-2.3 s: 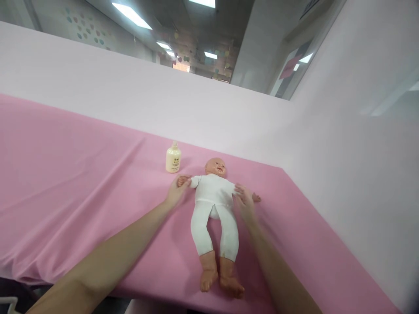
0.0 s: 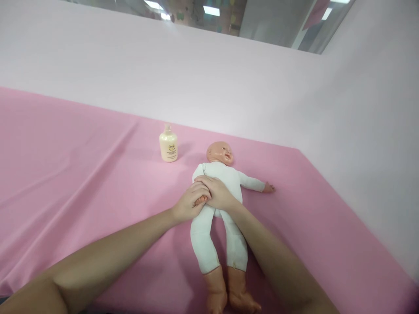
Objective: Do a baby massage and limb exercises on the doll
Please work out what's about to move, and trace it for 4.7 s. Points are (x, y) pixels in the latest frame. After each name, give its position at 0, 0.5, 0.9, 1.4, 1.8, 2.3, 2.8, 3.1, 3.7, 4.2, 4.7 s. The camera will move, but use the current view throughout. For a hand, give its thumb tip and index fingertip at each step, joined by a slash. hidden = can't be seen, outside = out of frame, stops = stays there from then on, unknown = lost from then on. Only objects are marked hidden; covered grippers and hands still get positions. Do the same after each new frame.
left hand: (207, 197)/(209, 200) (208, 199)/(210, 200) (204, 195)/(210, 200) (208, 198)/(210, 199) (200, 202)/(209, 199) (199, 202)/(209, 199) (199, 202)/(209, 199) (199, 202)/(209, 199) (199, 202)/(209, 199) (198, 203)/(209, 199) (202, 197)/(210, 197)

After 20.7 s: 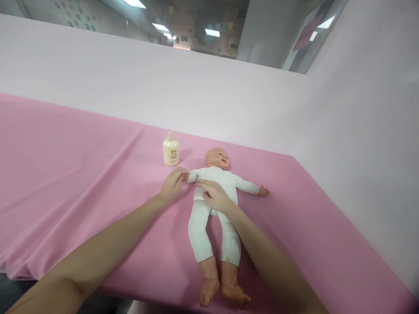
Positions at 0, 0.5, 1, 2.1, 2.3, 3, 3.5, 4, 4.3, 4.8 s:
left hand: (183, 174)/(188, 176) (164, 174)/(168, 170) (195, 251)/(208, 238) (202, 249)/(213, 263) (197, 247)/(204, 249) (196, 261)/(193, 244) outside/(241, 279) (242, 298)/(244, 312) (219, 269)/(220, 274) (213, 275)/(216, 274)
right hand: (205, 194)/(192, 185) (218, 248)/(189, 243) (214, 252)/(195, 236) outside (220, 279)/(203, 307) (203, 273)/(219, 268) (218, 235)/(214, 249) (237, 224)/(222, 234) (217, 297)/(204, 255) (204, 307)/(190, 264)

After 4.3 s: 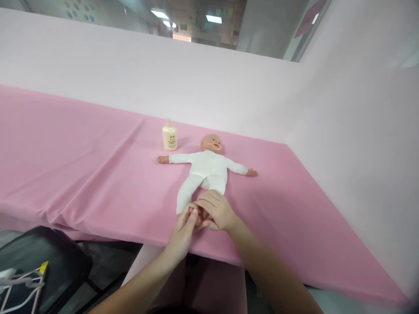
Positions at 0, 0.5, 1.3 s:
left hand: (200, 207)/(202, 214) (196, 210)/(200, 213) (205, 277)/(225, 257)
right hand: (199, 224)/(193, 206) (189, 230)/(182, 212) (236, 172)/(236, 166)

